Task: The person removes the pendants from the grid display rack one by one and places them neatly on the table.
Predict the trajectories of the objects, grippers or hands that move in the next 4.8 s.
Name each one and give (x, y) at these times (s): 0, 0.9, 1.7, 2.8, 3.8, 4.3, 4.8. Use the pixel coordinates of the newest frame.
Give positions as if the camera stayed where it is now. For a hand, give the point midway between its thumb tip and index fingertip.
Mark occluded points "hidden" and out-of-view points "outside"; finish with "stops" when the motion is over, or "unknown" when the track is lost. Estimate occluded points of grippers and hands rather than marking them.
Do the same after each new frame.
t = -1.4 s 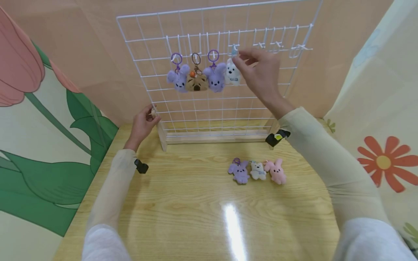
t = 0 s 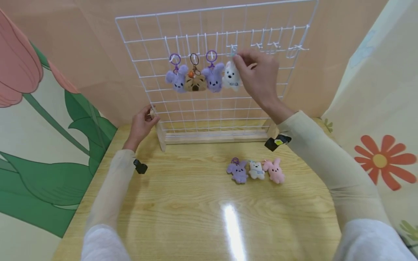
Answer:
white bear plush keychain: (232, 75) (224, 109) (222, 137) (220, 166) stops
right hand: (242, 56) (233, 94) (229, 128) (227, 160) (227, 164) (226, 159) (226, 160)

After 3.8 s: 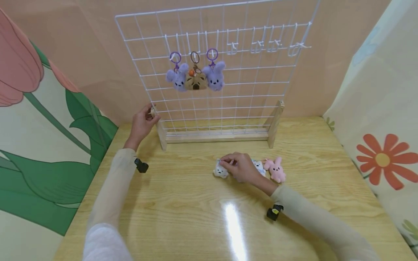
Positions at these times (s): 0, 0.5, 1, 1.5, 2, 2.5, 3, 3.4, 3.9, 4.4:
right hand: (227, 163) (227, 159) (227, 159) (228, 156) (230, 139) (229, 113) (232, 83) (231, 63) (227, 54) (222, 54)

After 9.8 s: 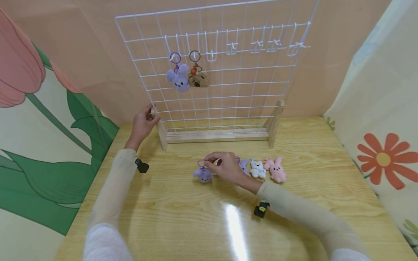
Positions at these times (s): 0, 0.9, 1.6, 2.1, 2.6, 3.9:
right hand: (212, 163) (213, 156) (214, 159) (216, 148) (214, 120) (208, 63)

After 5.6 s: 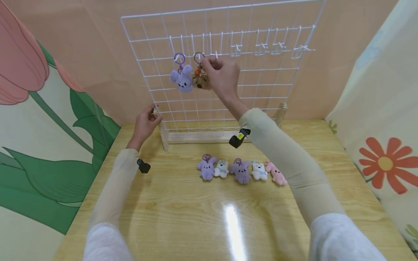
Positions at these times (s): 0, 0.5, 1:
brown capybara plush keychain: (202, 81) (204, 86) (200, 93)
right hand: (209, 60) (211, 64) (207, 71)

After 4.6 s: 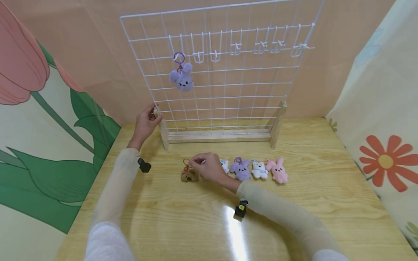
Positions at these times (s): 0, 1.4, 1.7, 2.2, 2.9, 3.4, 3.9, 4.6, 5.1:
right hand: (197, 164) (200, 159) (199, 152) (197, 133) (193, 96) (193, 70) (191, 61) (188, 59) (188, 58)

